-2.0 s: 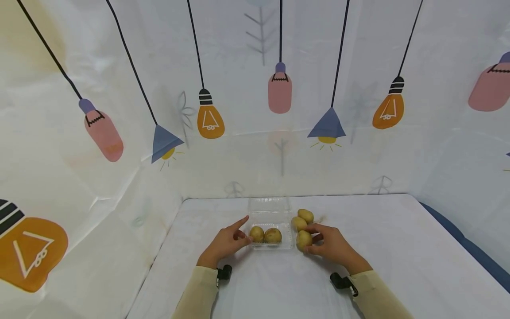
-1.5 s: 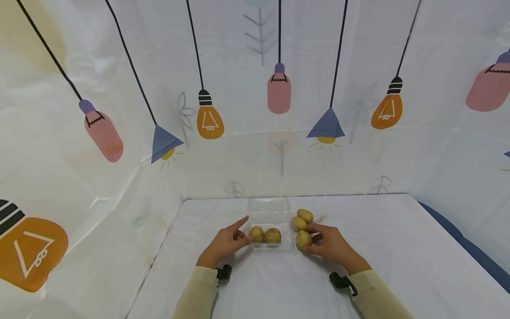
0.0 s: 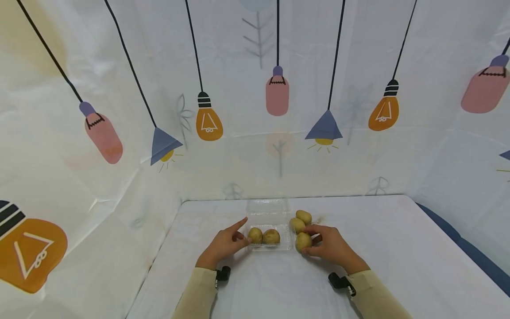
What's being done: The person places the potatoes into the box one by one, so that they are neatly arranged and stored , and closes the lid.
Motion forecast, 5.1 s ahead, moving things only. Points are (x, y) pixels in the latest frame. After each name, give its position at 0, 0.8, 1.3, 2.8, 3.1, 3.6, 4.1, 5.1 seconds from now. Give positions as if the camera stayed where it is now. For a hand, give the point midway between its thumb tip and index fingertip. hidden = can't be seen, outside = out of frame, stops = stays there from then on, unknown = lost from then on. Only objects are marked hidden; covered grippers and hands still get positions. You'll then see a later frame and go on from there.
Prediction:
small yellow potato: (303, 241) (303, 241) (303, 241) (276, 219) (269, 219) (261, 221) (257, 220) (254, 222)
right hand: (304, 245) (304, 245) (305, 245) (277, 223) (270, 222) (261, 224) (257, 223) (255, 226)

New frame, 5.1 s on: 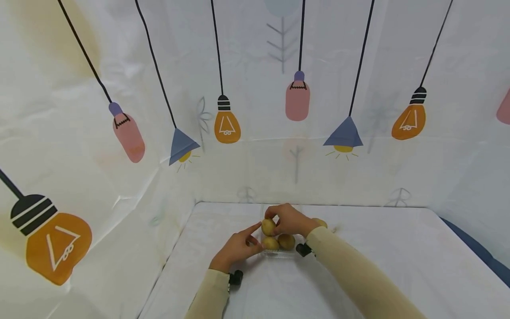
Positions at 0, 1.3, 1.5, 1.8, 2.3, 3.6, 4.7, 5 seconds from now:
right hand: (269, 231) (270, 228) (270, 228) (271, 229) (272, 229) (321, 224) (322, 231) (320, 233)

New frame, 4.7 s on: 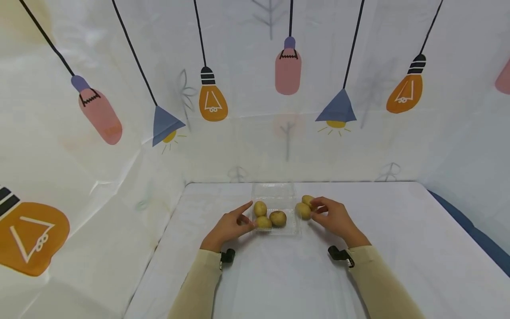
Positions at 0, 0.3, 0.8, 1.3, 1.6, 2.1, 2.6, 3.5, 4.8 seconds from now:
right hand: (313, 212) (311, 214) (311, 215) (311, 216) (311, 216) (310, 217) (310, 217) (311, 219) (308, 221)

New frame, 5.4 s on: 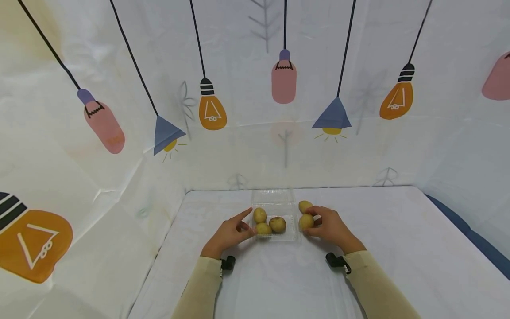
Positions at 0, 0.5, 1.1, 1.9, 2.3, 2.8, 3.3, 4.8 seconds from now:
small yellow potato: (306, 222) (306, 222) (310, 220) (301, 203) (286, 203) (276, 207) (274, 208) (272, 213)
right hand: (307, 226) (308, 226) (312, 223) (303, 205) (287, 205) (276, 209) (274, 211) (273, 214)

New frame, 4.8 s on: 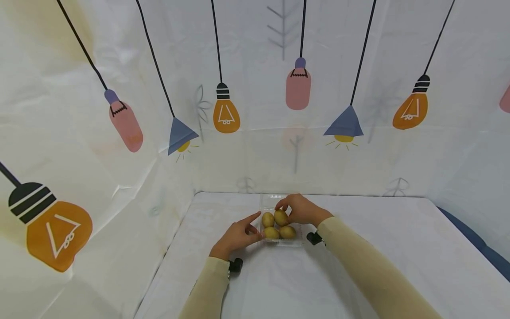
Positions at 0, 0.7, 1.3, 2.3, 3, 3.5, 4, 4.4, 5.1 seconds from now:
right hand: (282, 219) (283, 221) (291, 217) (322, 224) (326, 230) (327, 231) (327, 231) (326, 229) (320, 219)

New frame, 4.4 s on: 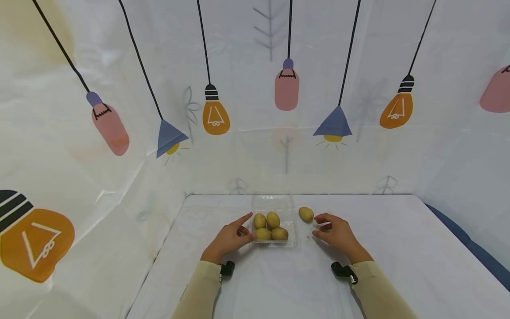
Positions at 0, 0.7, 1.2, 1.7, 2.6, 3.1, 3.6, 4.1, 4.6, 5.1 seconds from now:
oval yellow potato: (306, 214) (306, 214) (305, 214) (305, 215) (309, 222) (309, 225) (310, 225) (310, 221) (302, 217) (289, 217)
right hand: (316, 229) (311, 218) (307, 216) (308, 217) (311, 225) (311, 228) (310, 229) (309, 223) (301, 221) (289, 221)

